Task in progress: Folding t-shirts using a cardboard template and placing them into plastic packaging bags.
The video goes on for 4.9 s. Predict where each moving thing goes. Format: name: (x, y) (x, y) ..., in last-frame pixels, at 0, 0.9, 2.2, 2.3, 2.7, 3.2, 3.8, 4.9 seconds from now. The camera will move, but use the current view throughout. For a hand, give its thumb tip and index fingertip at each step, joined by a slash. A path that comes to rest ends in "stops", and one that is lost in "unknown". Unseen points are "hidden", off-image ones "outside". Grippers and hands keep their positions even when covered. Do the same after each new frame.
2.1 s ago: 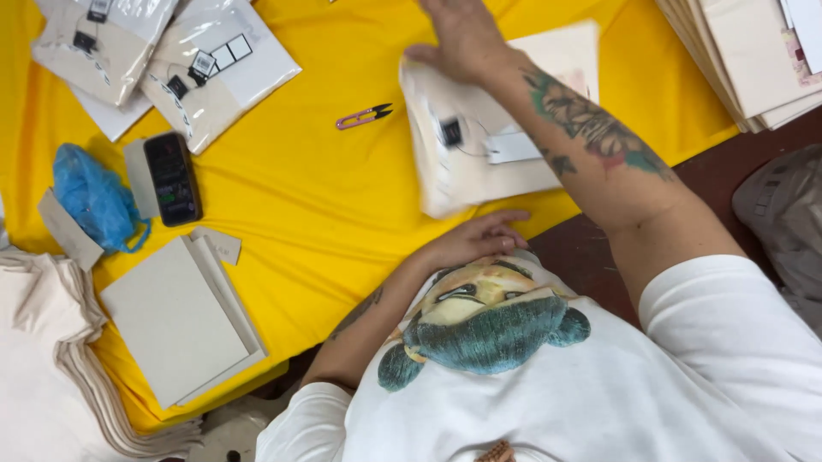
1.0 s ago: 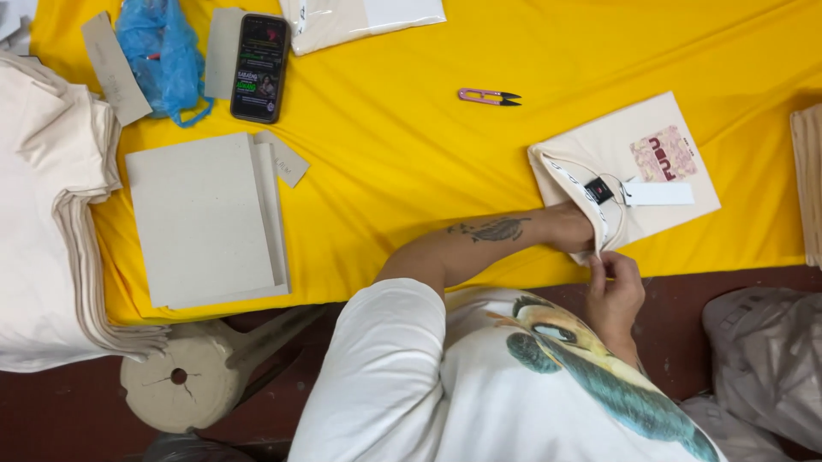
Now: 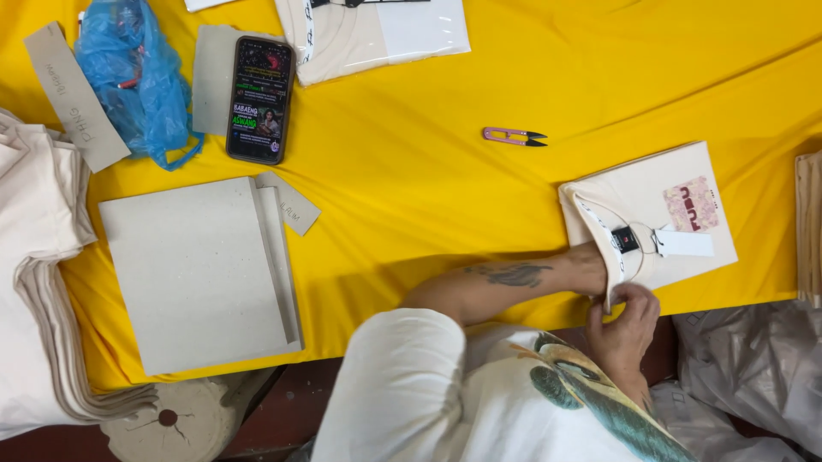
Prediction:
folded cream t-shirt with pink FUBU print: (649, 221) (665, 214) (698, 220) (699, 221) (703, 229) (685, 228) outside outside
left hand: (623, 275)/(613, 278) (611, 240)/(607, 229) (557, 185)/(567, 179) (558, 184)/(567, 179) (566, 194)/(563, 195) (579, 245)/(567, 227) outside (642, 242)/(638, 243)
right hand: (603, 300)/(618, 289) (596, 236)/(610, 212) (566, 249)/(605, 224) (568, 248)/(604, 224) (576, 249)/(602, 228) (703, 221)/(716, 211) outside outside

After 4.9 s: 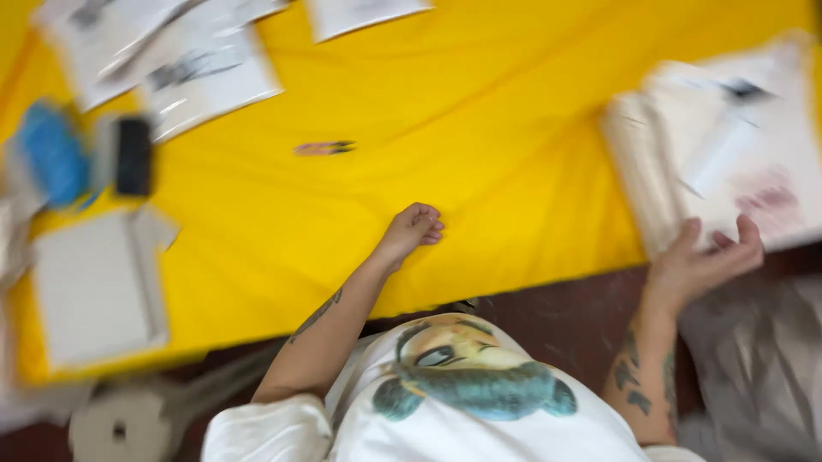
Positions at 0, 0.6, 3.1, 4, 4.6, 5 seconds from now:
folded cream t-shirt with pink FUBU print: (735, 148) hidden (769, 155) stops
cream t-shirt with black labels and hang tags: hidden outside (201, 107) (358, 218) (373, 217) (397, 232)
left hand: (431, 215)/(436, 219) (14, 321)/outside outside (217, 351)/(229, 342) (244, 208)/(225, 196) (275, 219)/(288, 208)
right hand: (694, 225)/(733, 219) (177, 287)/(164, 273) (691, 87)/(685, 92) (520, 282)/(534, 278) (516, 154)/(524, 146) (371, 180)/(370, 175)

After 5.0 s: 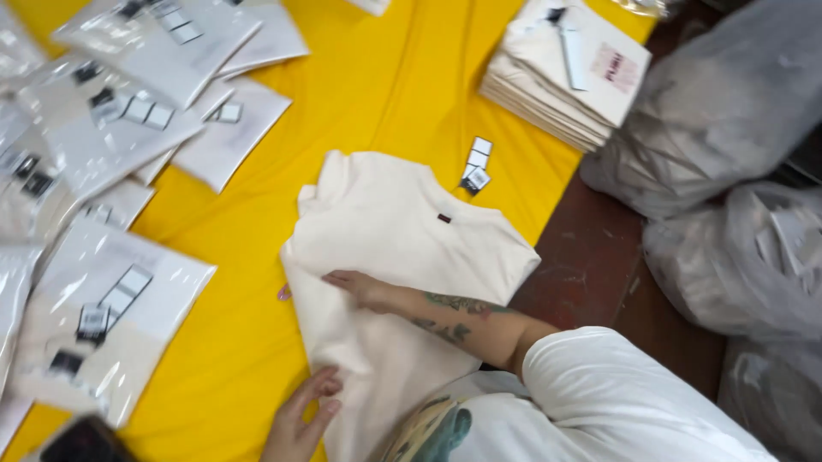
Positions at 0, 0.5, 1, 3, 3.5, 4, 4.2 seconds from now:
cream t-shirt with black labels and hang tags: (392, 302) (404, 298) (411, 302) (357, 293) (353, 287) (354, 321) (350, 320)
pink thread snips: (284, 293) (274, 266) (265, 239) (261, 219) stops
left hand: (316, 391)/(312, 371) (310, 292)/(301, 270) (257, 251)/(228, 227) unknown
right hand: (334, 283)/(327, 281) (354, 263)/(340, 273) (336, 252)/(333, 275) (474, 278)/(461, 251) (521, 254)/(525, 257) (533, 258)/(529, 257) (519, 263)/(524, 247)

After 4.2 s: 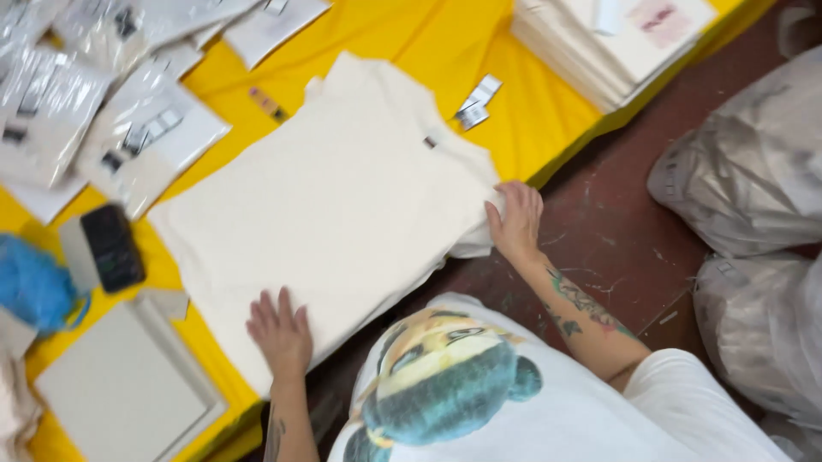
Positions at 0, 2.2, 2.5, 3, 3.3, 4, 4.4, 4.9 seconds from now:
grey cardboard template sheet: (122, 388) hidden (241, 247) (384, 199) (404, 161) (404, 158) (402, 162) (401, 169)
right hand: (485, 204)/(492, 188) (426, 205)/(438, 176) (437, 184)/(428, 179) (430, 209)/(425, 197) (526, 177)/(526, 170) (446, 201)/(448, 183) (400, 174)/(400, 149) (400, 173)/(397, 151)

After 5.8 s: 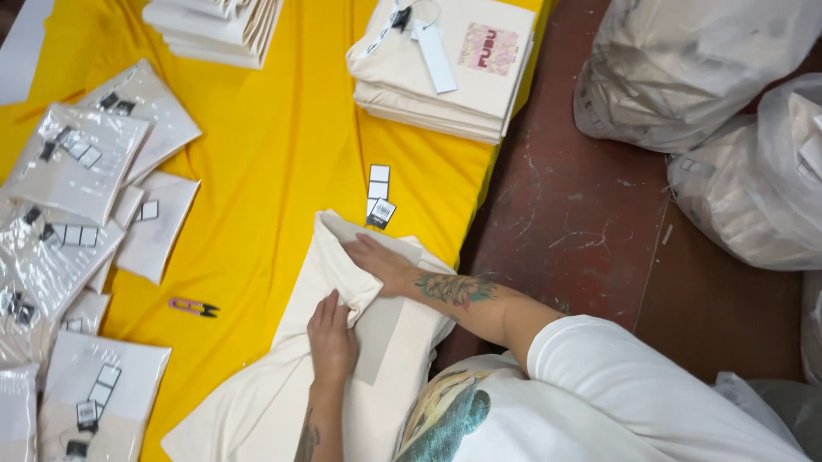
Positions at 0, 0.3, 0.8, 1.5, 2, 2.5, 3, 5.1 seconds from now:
cream t-shirt with black labels and hang tags: (327, 372) (325, 384) (348, 357) (348, 361) (339, 379) (342, 377) (336, 377) (340, 362)
left hand: (344, 328)/(349, 310) (362, 332)/(364, 311) (206, 439)/(205, 423) outside outside outside (275, 355)/(273, 348) unknown
right hand: (344, 289)/(327, 251) (345, 280)/(354, 281) (339, 266)/(327, 258) (341, 289)/(337, 275) (338, 295)/(332, 272) (337, 285)/(342, 275) (344, 285)/(336, 268) (356, 292)/(353, 259)

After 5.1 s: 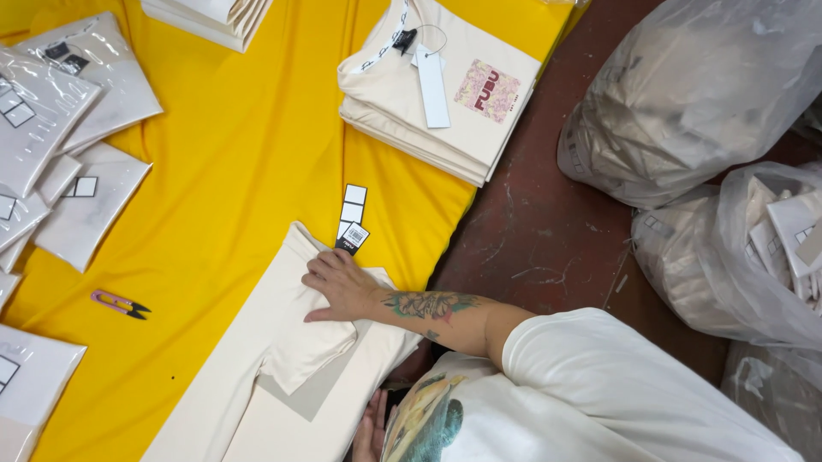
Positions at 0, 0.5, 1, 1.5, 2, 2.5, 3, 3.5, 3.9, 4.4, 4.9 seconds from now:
cream t-shirt with black labels and hang tags: (276, 385) (259, 390) (260, 390) (249, 394) (248, 402) (248, 408) (243, 420) (242, 420) (231, 420) (238, 415) (230, 421)
right hand: (305, 320)/(308, 283) (305, 317)/(308, 283) (302, 314)/(305, 283) (346, 331)/(339, 307) (314, 288)/(316, 286) (318, 280)/(317, 281) (317, 280)/(315, 278) (289, 328)/(271, 321) stops

